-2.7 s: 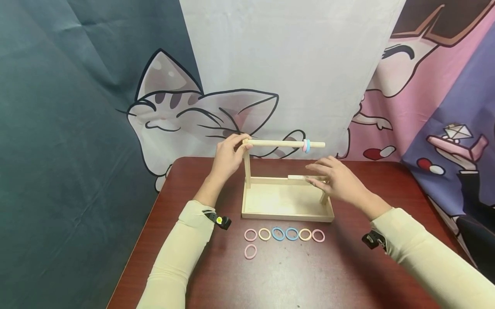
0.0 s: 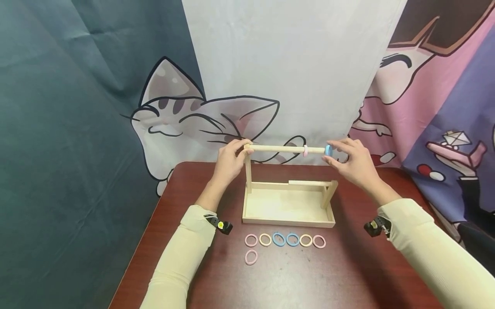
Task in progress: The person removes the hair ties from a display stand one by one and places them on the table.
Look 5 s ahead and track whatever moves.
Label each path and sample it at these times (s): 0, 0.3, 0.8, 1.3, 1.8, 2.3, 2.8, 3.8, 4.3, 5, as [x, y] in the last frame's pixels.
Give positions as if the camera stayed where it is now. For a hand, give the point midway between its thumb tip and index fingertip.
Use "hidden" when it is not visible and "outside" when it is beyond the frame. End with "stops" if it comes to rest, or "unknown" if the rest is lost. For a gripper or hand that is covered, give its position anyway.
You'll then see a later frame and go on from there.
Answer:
blue hair tie: [329, 151] [331, 156] [325, 175] [311, 194] [296, 211] [287, 225] [277, 239] [264, 254] stops
right hand: [326, 152] [329, 158] [322, 178] [307, 197] [292, 214] [284, 229] [274, 244] [259, 258] [259, 258] [284, 211]

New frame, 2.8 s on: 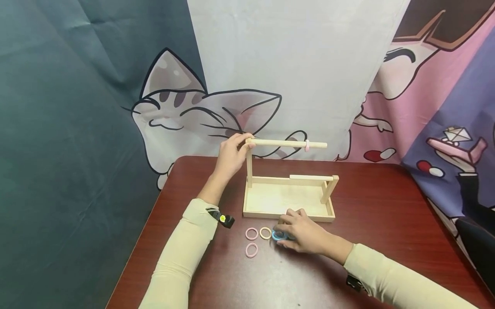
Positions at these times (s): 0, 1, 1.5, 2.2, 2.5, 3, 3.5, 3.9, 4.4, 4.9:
blue hair tie: [278, 233] [265, 247] stops
pink hair tie: [307, 145] [307, 145] [307, 145] [307, 145] [307, 145] [307, 145] [307, 145] [307, 145] [309, 144] [318, 145]
right hand: [275, 238] [260, 252] [260, 252] [285, 206] [302, 185] [323, 163] [322, 148] [310, 147] [305, 145] [314, 144]

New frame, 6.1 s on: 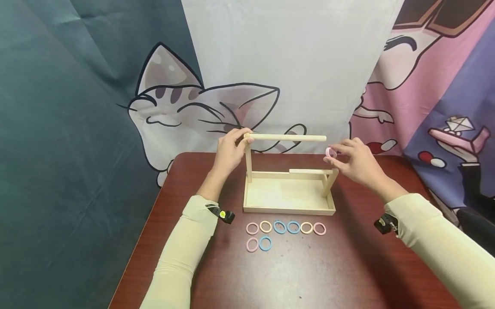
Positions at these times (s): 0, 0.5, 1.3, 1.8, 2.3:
pink hair tie: [331, 153] [322, 173] [295, 219] [284, 238] [281, 246]
right hand: [328, 155] [319, 176] [292, 224] [280, 241] [277, 249]

